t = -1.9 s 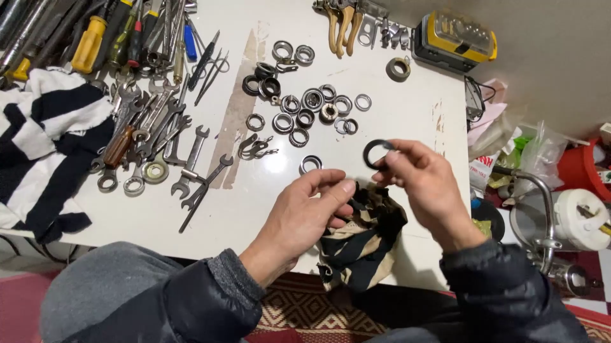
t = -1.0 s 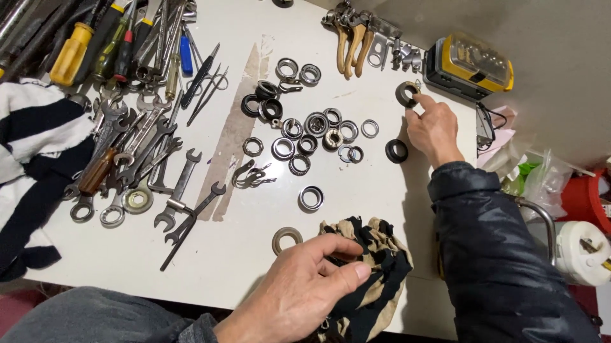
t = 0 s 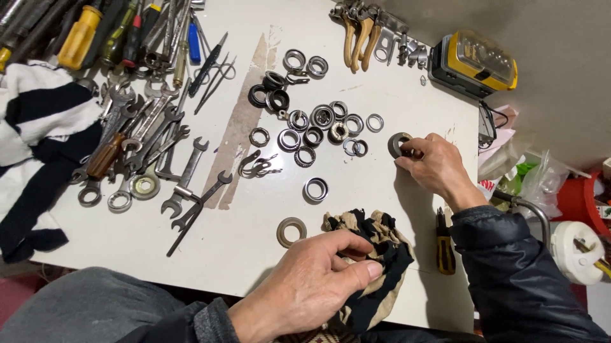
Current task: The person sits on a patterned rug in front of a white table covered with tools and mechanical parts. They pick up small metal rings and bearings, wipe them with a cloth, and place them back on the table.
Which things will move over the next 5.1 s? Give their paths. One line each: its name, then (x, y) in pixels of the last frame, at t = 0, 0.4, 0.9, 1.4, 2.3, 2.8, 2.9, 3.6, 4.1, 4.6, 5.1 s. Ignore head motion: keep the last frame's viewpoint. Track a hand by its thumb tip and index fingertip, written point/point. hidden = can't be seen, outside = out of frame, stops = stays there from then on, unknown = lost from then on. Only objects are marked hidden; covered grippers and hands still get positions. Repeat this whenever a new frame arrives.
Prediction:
black metal bearing cup: (396, 147) (396, 147) (398, 132) (415, 122) (419, 128) (407, 111) stops
grey-brass threaded ring: (402, 145) (401, 140) (405, 131) hidden hidden hidden hidden hidden hidden hidden hidden
black metal bearing race ring: (259, 95) (259, 95) (259, 95) (259, 95) (259, 95) (259, 95) (259, 95) (259, 95) (254, 100) (251, 117) (315, 85)
left hand: (376, 266)/(373, 257) (377, 275)/(375, 261) (375, 272)/(372, 258) (374, 273)/(372, 260) (375, 275)/(368, 258) (373, 277)/(371, 259) (374, 278)/(372, 260) (360, 289)/(358, 265) (358, 298)/(354, 265) (359, 307)/(351, 279) (362, 310)/(347, 283)
right hand: (399, 158)/(402, 147) (398, 155)/(400, 146) (385, 141)/(402, 118) (412, 130)/(416, 109) (433, 133)/(431, 123) (420, 105)/(423, 106) (424, 100)/(426, 98) (278, 113)/(277, 100) (257, 108)/(258, 102) (257, 124)/(260, 123) (319, 84)/(320, 84)

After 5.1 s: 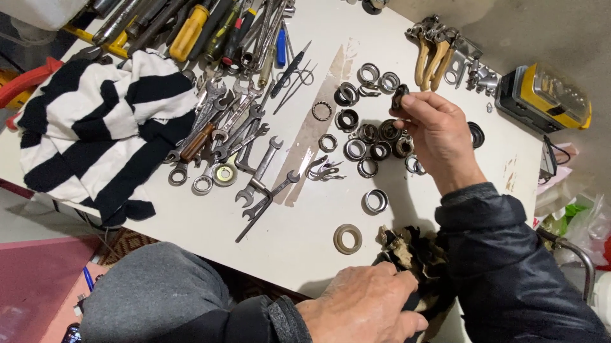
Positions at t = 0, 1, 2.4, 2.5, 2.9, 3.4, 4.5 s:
black metal bearing race ring: (399, 99) (450, 259) hidden hidden (439, 263) (443, 260) (446, 259)
left hand: (427, 323)/(405, 295) (448, 275)/(450, 262) (417, 265)/(417, 265) (415, 266)/(418, 265) (437, 276)/(438, 263) (442, 271)/(440, 260) (446, 268)/(449, 266)
right hand: (402, 99)/(403, 99) (452, 278)/(453, 266) (441, 266)/(461, 242) (444, 261)/(458, 231) (462, 241)/(440, 247) (469, 242)/(450, 249) (467, 246)/(463, 252)

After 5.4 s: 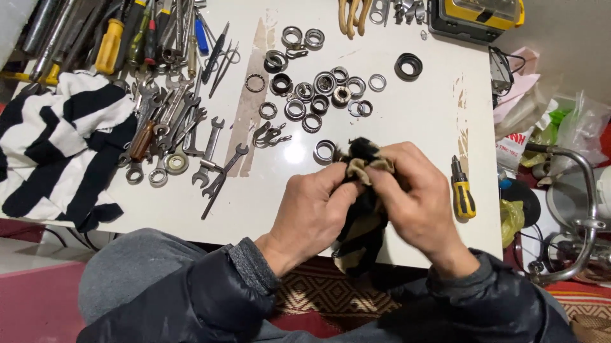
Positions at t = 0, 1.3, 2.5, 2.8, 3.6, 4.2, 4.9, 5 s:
black metal bearing race ring: hidden (355, 174) (380, 169) (374, 176) (383, 171) hidden hidden hidden
black and beige striped rag: (361, 205) (371, 207) (400, 198) (388, 209) (396, 198) (388, 203) stops
left hand: (352, 182)/(359, 191) (364, 179)/(371, 175) (384, 169)/(390, 158) (378, 184)/(386, 175) (386, 179)/(386, 157) (374, 178)/(380, 157) (384, 176)/(388, 165) (380, 178)/(383, 167)
right hand: (371, 167)/(370, 168) (379, 168)/(376, 170) (428, 166)/(403, 152) (406, 193)/(396, 176) (400, 168)/(397, 159) (387, 171)/(395, 158) (388, 174)/(394, 171) (390, 175)/(394, 170)

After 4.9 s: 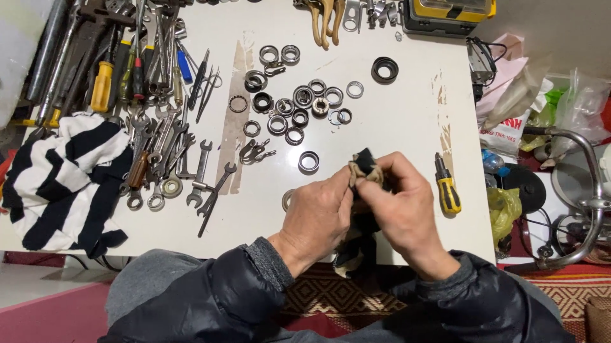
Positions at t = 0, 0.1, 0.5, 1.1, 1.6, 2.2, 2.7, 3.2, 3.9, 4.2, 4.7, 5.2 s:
left hand: (352, 184)/(358, 173) (349, 187)/(353, 175) (353, 183)/(354, 169) (348, 185)/(350, 181) (344, 177)/(347, 171) (353, 180)/(353, 166) (352, 177)/(351, 165) (352, 176)/(352, 167) (349, 176)/(358, 174) (352, 179)/(357, 177) (358, 178)/(357, 167) (360, 175)/(362, 163)
right hand: (359, 182)/(364, 178) (361, 182)/(364, 177) (369, 164)/(366, 166) (357, 163)/(354, 167) (386, 151)/(357, 141) (362, 154)/(355, 156) (363, 157)/(357, 158) (359, 158)/(353, 160) (360, 158)/(353, 149) (362, 161)/(355, 152) (366, 154)/(356, 148) (374, 152)/(356, 150)

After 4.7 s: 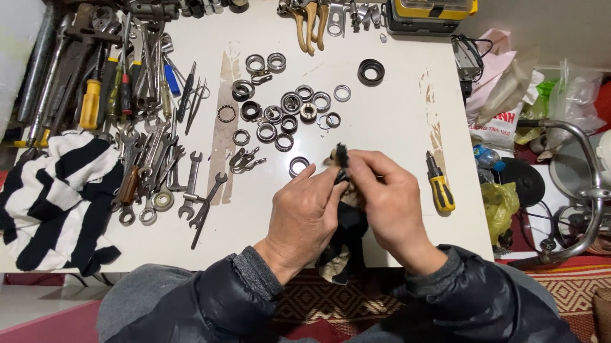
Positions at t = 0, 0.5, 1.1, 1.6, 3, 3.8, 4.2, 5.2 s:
black metal bearing race ring: (342, 175) (343, 173) (345, 173) (346, 177) (345, 177) (363, 178) (357, 179) (341, 182)
left hand: (345, 182)/(344, 171) (346, 179)/(348, 167) (347, 183)/(349, 171) (349, 185)/(350, 176) (349, 185)/(348, 173) (327, 185)/(325, 186) (333, 185)/(322, 172) (340, 180)/(344, 173)
right hand: (351, 158)/(342, 152) (361, 156)/(343, 154) (360, 155)/(347, 156) (359, 159)/(344, 155) (358, 154)/(349, 164) (374, 154)/(366, 158) (363, 156)/(360, 158) (361, 169)/(352, 166)

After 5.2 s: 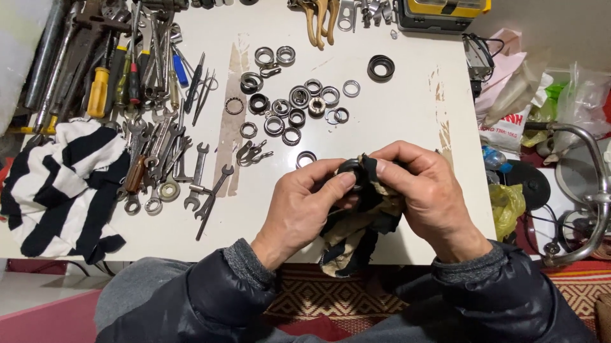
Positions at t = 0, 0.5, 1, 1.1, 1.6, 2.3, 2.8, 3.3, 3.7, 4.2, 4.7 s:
black metal bearing race ring: (351, 175) (353, 181) (351, 188) (352, 184) (351, 186) (349, 185) (347, 184) (342, 174) (347, 175) (351, 179) (346, 173)
black and beige striped rag: (359, 215) (360, 217) (358, 221) (358, 219) (358, 221) (357, 229) (356, 220) (349, 217) (352, 216) (356, 213) (351, 214)
left hand: (351, 174)/(355, 167) (353, 179)/(361, 171) (352, 191)/(362, 182) (351, 180)/(357, 168) (352, 186)/(361, 180) (351, 201)/(363, 191) (349, 186)/(353, 166) (337, 165)/(345, 158) (344, 166)/(350, 157) (347, 168)/(352, 159) (346, 165)/(350, 154)
right hand: (373, 163)/(363, 160) (372, 171)/(366, 169) (362, 178)/(360, 176) (371, 174)/(368, 170) (363, 173)/(362, 169) (358, 189)/(356, 187) (371, 175)/(364, 167) (367, 171)/(364, 165) (370, 170)/(369, 168) (377, 159)/(372, 152) (362, 163)/(362, 161)

